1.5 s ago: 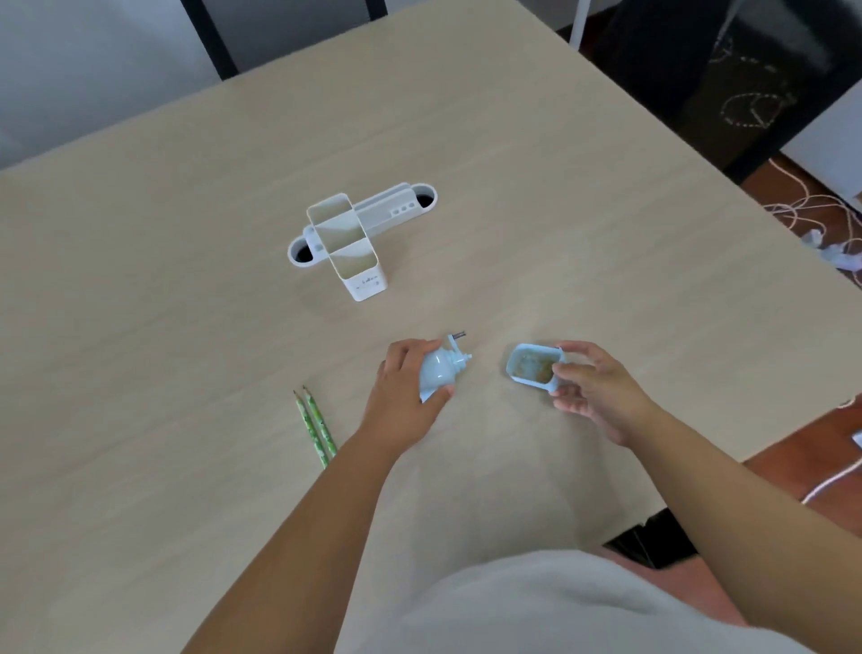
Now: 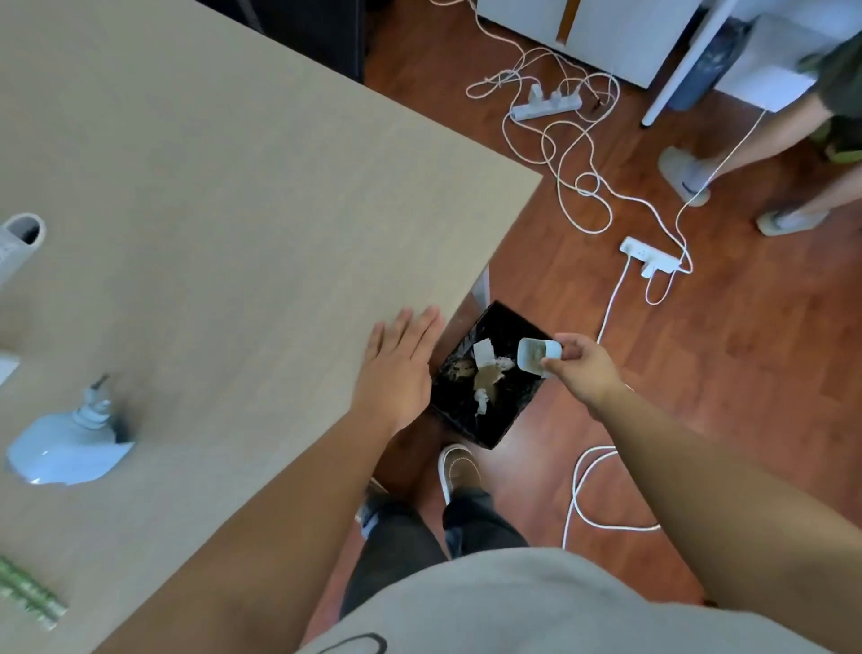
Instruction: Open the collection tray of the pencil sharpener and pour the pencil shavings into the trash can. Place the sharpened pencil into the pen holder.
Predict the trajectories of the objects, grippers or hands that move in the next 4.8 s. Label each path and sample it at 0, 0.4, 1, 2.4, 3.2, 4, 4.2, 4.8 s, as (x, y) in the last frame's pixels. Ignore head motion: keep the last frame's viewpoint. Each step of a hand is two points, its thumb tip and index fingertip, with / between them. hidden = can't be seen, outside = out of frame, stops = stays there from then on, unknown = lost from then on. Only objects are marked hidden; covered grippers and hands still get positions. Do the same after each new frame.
light blue shavings tray: (537, 356) (539, 359) (523, 356) (524, 336) (523, 341) (467, 340) (378, 343) (136, 418)
left hand: (421, 366)/(436, 314) (420, 368)/(435, 316) (419, 366)/(433, 316) (421, 366)/(434, 315) (421, 367)/(434, 316) (364, 375)/(361, 336) (259, 399)/(251, 363) (69, 483)/outside
right hand: (542, 363)/(550, 341) (536, 370)/(542, 346) (527, 376)/(526, 348) (542, 363)/(529, 338) (535, 364)/(525, 338) (494, 336)/(481, 317) (400, 329)/(392, 319) (152, 399)/(146, 398)

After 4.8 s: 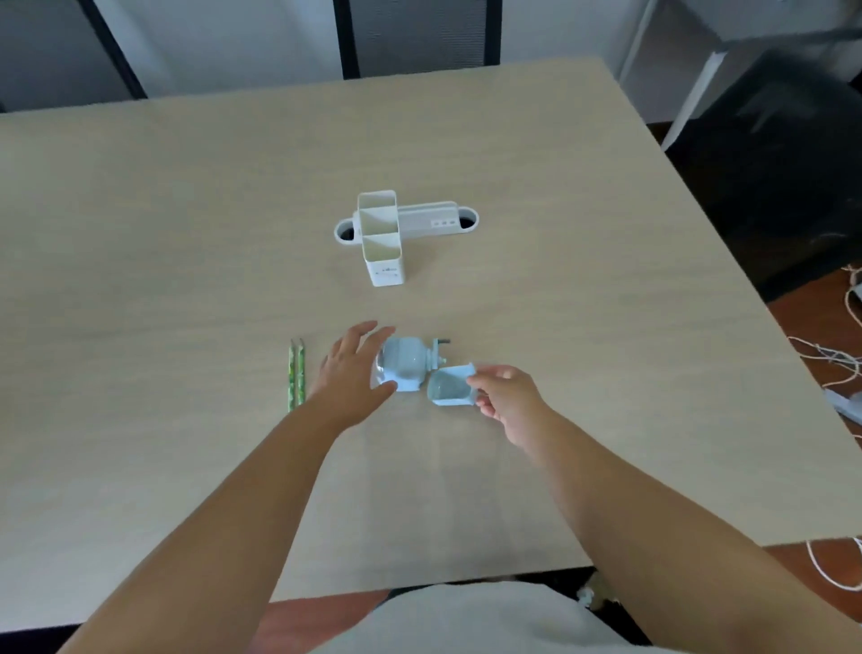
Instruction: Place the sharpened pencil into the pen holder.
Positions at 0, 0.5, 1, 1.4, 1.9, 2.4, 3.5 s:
light blue shavings tray: (453, 386) (436, 373) hidden hidden hidden hidden hidden
green patterned pencil: (291, 379) (291, 379) (291, 379) (291, 379) (278, 400) (244, 400) (337, 240)
green patterned pencil: (302, 376) (302, 376) (302, 376) (302, 376) (302, 376) (300, 388) (372, 213)
left hand: (392, 385)/(389, 329) (394, 376)/(402, 333) (395, 377)/(402, 332) (307, 369)/(309, 345) (275, 390)/(272, 379) (251, 398)/(234, 381) (341, 244)/(339, 242)
right hand: (470, 384)/(470, 381) (449, 371)/(438, 365) (452, 339)/(443, 347) (435, 327)/(430, 316) (297, 366)/(311, 367) (284, 378)/(305, 370) (375, 226)/(376, 220)

